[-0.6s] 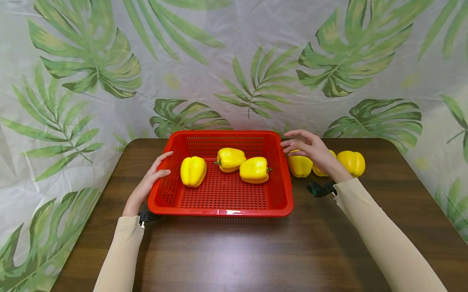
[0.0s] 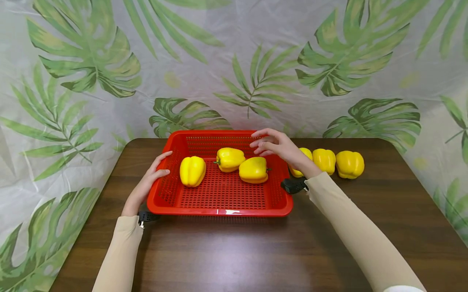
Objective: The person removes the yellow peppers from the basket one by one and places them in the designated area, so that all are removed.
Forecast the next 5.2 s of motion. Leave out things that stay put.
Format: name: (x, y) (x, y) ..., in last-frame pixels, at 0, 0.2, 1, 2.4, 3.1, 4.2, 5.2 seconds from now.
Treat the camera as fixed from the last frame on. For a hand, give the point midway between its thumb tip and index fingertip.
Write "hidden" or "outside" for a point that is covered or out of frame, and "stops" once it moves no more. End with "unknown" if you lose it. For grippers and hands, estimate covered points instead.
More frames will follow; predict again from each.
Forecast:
yellow bell pepper: (192, 171) (192, 171) (192, 171) (191, 169) (192, 169) (218, 153) (255, 144)
right hand: (258, 140) (248, 143) (218, 161) (196, 163) (197, 163) (224, 145) (263, 137)

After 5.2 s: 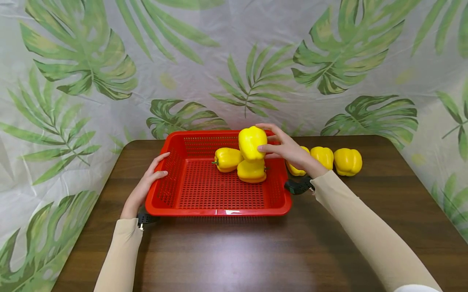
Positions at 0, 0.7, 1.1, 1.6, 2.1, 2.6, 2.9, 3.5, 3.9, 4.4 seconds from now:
yellow bell pepper: (252, 144) (274, 144) (283, 146) (295, 150) (303, 158) (305, 172) (305, 180) (307, 190) stops
right hand: (260, 136) (282, 136) (292, 137) (303, 142) (311, 150) (313, 165) (314, 173) (315, 183) (316, 182) (318, 175)

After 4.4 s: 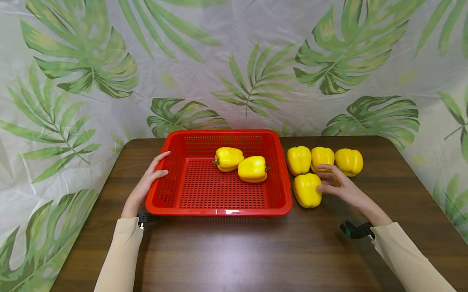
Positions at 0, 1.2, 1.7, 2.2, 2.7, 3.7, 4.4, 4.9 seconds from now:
right hand: (319, 175) (283, 145) (258, 142) (241, 141) (234, 145) (226, 158) (226, 159) (226, 152)

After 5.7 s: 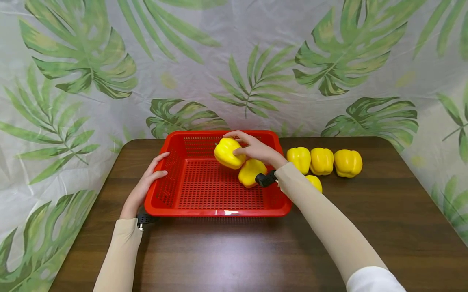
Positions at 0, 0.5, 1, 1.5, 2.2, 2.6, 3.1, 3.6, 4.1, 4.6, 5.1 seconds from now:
yellow bell pepper: (230, 153) (239, 150) (250, 148) (265, 148) (285, 151) (297, 154) (315, 159) (327, 167) (334, 176) (336, 184) (334, 191)
right hand: (232, 144) (242, 142) (254, 140) (268, 138) (290, 142) (303, 144) (321, 150) (334, 157) (341, 166) (343, 174) (340, 181)

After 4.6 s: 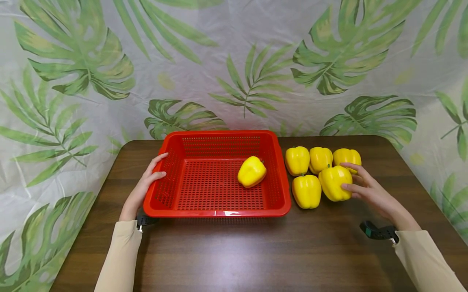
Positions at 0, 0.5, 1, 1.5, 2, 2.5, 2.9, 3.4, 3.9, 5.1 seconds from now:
right hand: (343, 173) (340, 180) (339, 179) (343, 170) (333, 161) (310, 156) (289, 153) (265, 151) (253, 156) (248, 162)

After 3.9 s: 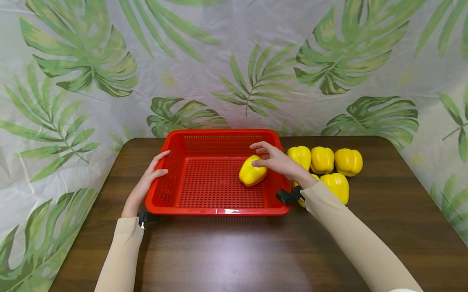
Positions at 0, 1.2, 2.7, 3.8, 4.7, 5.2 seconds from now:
yellow bell pepper: (253, 170) (250, 169) (244, 169) (256, 158) (292, 155) (307, 158)
right hand: (254, 155) (249, 161) (245, 163) (260, 151) (298, 147) (313, 150)

